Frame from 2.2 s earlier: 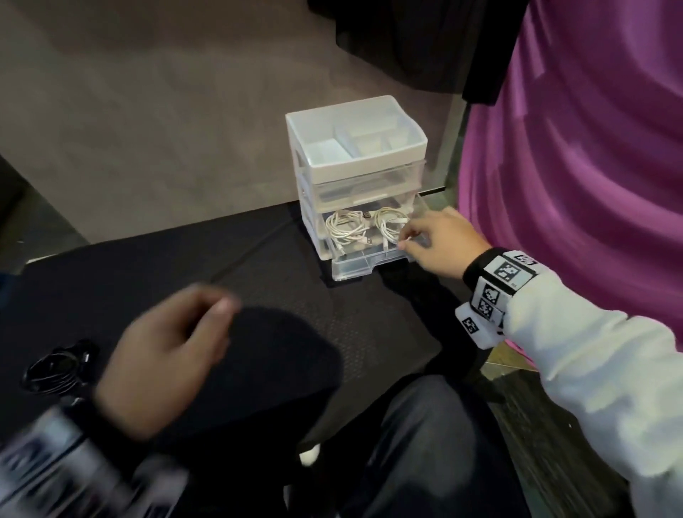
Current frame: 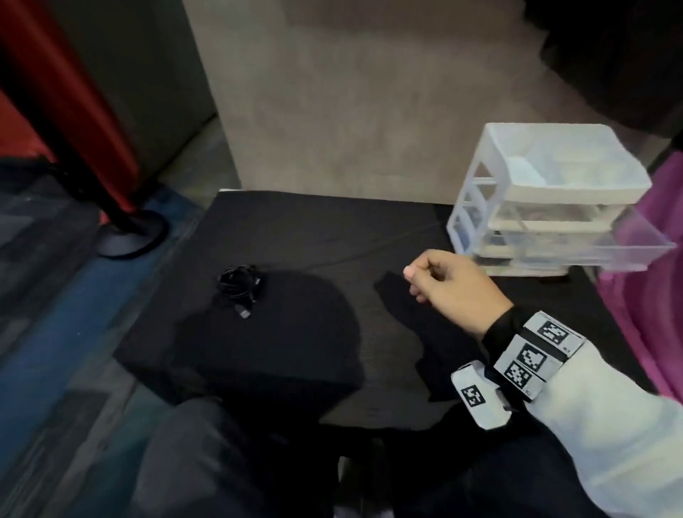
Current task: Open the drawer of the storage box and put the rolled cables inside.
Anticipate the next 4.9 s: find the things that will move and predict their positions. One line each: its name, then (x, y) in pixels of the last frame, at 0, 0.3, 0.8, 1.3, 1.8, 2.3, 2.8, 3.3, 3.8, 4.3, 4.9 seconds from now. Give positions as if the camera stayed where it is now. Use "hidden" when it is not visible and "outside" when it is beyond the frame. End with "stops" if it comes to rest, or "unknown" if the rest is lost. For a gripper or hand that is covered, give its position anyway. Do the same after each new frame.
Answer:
black coiled USB cable: (243, 284) (243, 284) hidden hidden hidden hidden (531, 230) (531, 230) (531, 230) (531, 230) hidden
black coiled cable: (235, 287) (235, 287) (235, 287) (235, 287) (235, 287) (235, 287) hidden hidden hidden (573, 232) hidden
clear plastic drawer: (576, 237) (576, 237) (576, 237) (576, 237) (576, 237) (576, 237) (576, 237) (576, 237) (576, 237) (576, 237) (550, 221)

